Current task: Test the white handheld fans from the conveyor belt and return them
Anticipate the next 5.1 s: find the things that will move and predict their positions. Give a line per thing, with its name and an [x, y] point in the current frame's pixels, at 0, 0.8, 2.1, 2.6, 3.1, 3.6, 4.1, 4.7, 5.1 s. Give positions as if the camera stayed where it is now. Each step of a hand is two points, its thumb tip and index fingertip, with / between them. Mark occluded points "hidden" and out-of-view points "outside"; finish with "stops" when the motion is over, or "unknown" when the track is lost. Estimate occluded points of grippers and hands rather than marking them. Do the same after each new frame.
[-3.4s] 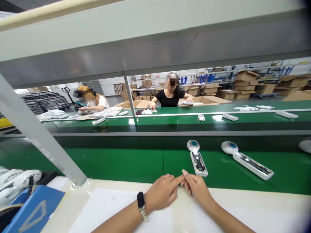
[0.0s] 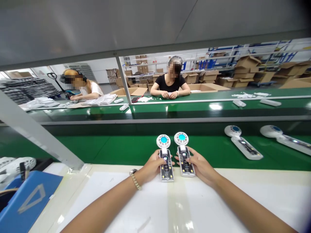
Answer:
white handheld fan: [165, 158] [168, 157] [170, 160] [170, 162] [173, 161] [173, 161] [172, 168] [123, 144] [104, 146]
white handheld fan: [184, 155] [184, 154] [187, 159] [187, 161] [191, 162] [190, 161] [200, 170] [242, 147] [236, 151]
white handheld fan: [243, 143] [243, 143] [243, 143] [243, 143] [243, 143] [243, 143] [243, 143] [243, 143] [146, 144]
white handheld fan: [287, 139] [287, 139] [287, 139] [287, 139] [287, 139] [287, 139] [287, 139] [287, 139] [190, 146]
left hand: [168, 163]/[167, 154] [171, 163]/[169, 154] [172, 168]/[169, 154] [171, 170]/[170, 155] [172, 171]/[170, 154] [171, 171]/[170, 153] [162, 150]/[167, 150] [130, 136]/[125, 137] [151, 144]/[143, 141]
right hand: [185, 159]/[183, 147] [184, 157]/[182, 147] [185, 166]/[183, 150] [185, 168]/[184, 150] [186, 167]/[185, 149] [185, 167]/[183, 150] [195, 152]/[185, 156] [228, 140]/[234, 144] [182, 143]/[185, 139]

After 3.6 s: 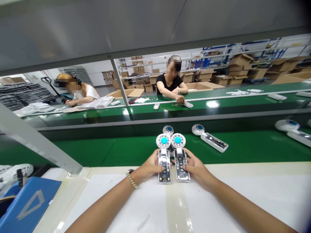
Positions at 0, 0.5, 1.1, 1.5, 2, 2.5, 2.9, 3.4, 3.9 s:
white handheld fan: [164, 159] [159, 164] [120, 146] [100, 148] stops
white handheld fan: [180, 158] [187, 165] [234, 143] [224, 147] stops
white handheld fan: [168, 131] [168, 131] [168, 131] [139, 146] [159, 164] [161, 161] [162, 162] stops
white handheld fan: [210, 138] [210, 138] [210, 138] [181, 143] [180, 169] [176, 159] [176, 159] [178, 160] [178, 161]
left hand: [168, 170]/[167, 152] [159, 150]/[164, 150] [128, 137]/[123, 138] [149, 144]/[141, 142] [167, 156]/[164, 151] [167, 167]/[165, 155] [168, 168]/[166, 156] stops
right hand: [181, 165]/[180, 148] [191, 150]/[181, 154] [222, 137]/[228, 140] [179, 142]/[182, 138] [177, 155]/[177, 149] [181, 164]/[178, 151] [180, 164]/[177, 151] stops

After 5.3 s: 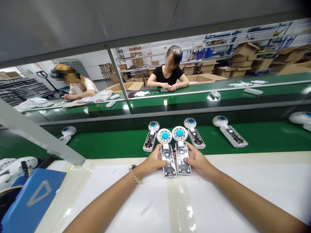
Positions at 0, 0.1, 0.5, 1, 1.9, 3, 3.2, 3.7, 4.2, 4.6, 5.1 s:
white handheld fan: [167, 153] [167, 154] [167, 155] [158, 161] [114, 140] stops
white handheld fan: [182, 151] [182, 151] [182, 153] [193, 157] [121, 136] stops
white handheld fan: [194, 133] [194, 133] [194, 133] [194, 133] [159, 136] [168, 154] stops
white handheld fan: [230, 131] [230, 131] [230, 131] [230, 131] [189, 134] [182, 152] [183, 152] [184, 153] stops
left hand: [170, 163]/[168, 146] [170, 163]/[168, 146] [170, 164]/[168, 147] [154, 139]/[167, 149] [167, 138]/[161, 134] [172, 161]/[171, 147] [172, 160]/[171, 146] [174, 161]/[173, 147] [174, 163]/[172, 147] [174, 165]/[172, 147] [175, 167]/[172, 146]
right hand: [183, 158]/[180, 142] [183, 159]/[180, 143] [183, 160]/[180, 143] [198, 140]/[187, 149] [188, 136]/[192, 133] [184, 157]/[180, 144] [183, 156]/[179, 144] [185, 157]/[179, 146] [185, 160]/[180, 146] stops

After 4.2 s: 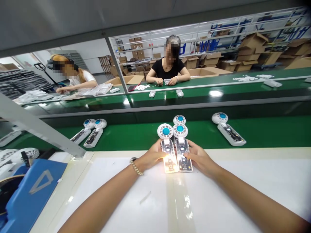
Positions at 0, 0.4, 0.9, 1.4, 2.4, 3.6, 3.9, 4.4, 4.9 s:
white handheld fan: [168, 149] [168, 148] [168, 149] [169, 149] [160, 156] [181, 134] [188, 138] [186, 140] [185, 139]
white handheld fan: [183, 148] [182, 148] [183, 148] [183, 149] [199, 156] [177, 128] stops
left hand: [172, 155]/[171, 140] [172, 158]/[171, 140] [173, 160]/[171, 140] [173, 160]/[172, 140] [158, 134]/[171, 148] [180, 150]/[173, 131] [190, 167]/[185, 139] [191, 167]/[187, 143] [191, 166]/[187, 143]
right hand: [184, 153]/[179, 139] [184, 154]/[179, 141] [184, 155]/[180, 141] [184, 155]/[180, 140] [206, 132]/[193, 147] [182, 143]/[179, 135] [188, 142]/[187, 131] [187, 145]/[183, 133] [186, 145]/[182, 134]

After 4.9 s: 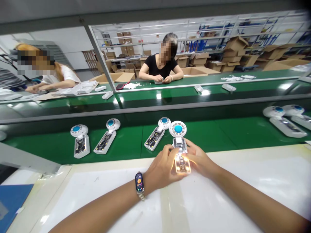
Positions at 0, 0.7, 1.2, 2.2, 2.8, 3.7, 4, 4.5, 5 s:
white handheld fan: [180, 148] [182, 150] [181, 151] [180, 157] [166, 128] [138, 136] stops
white handheld fan: [283, 122] [283, 122] [283, 122] [283, 122] [283, 122] [171, 145] [173, 146] [174, 148] [175, 150]
left hand: [187, 176]/[182, 150] [186, 178]/[182, 151] [180, 161]/[175, 141] [175, 156]/[166, 134] [168, 149]/[171, 139] [182, 173]/[171, 136] [179, 176]/[172, 137] [177, 179]/[178, 144] [176, 180]/[179, 145]
right hand: [181, 154]/[176, 140] [183, 155]/[178, 139] [184, 162]/[176, 140] [182, 168]/[172, 145] [195, 138]/[190, 133] [174, 157]/[172, 143] [173, 159]/[171, 141] [176, 154]/[171, 146] [177, 154]/[171, 146]

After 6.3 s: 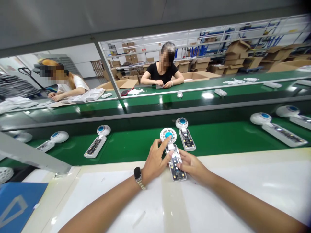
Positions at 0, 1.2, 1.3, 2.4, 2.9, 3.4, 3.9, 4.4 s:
white handheld fan: [173, 155] [191, 132] [190, 131] [173, 125] stops
white handheld fan: [185, 134] [163, 137] [161, 137] [177, 160] stops
left hand: [172, 152]/[170, 137] [168, 153]/[166, 147] [166, 153]/[164, 148] [173, 154]/[174, 140] stops
right hand: [177, 165]/[171, 149] [189, 142]/[196, 130] [191, 141]/[197, 132] [178, 166]/[173, 151] [179, 166]/[173, 151] [179, 166]/[173, 150] [180, 170]/[174, 150] [180, 171]/[174, 149]

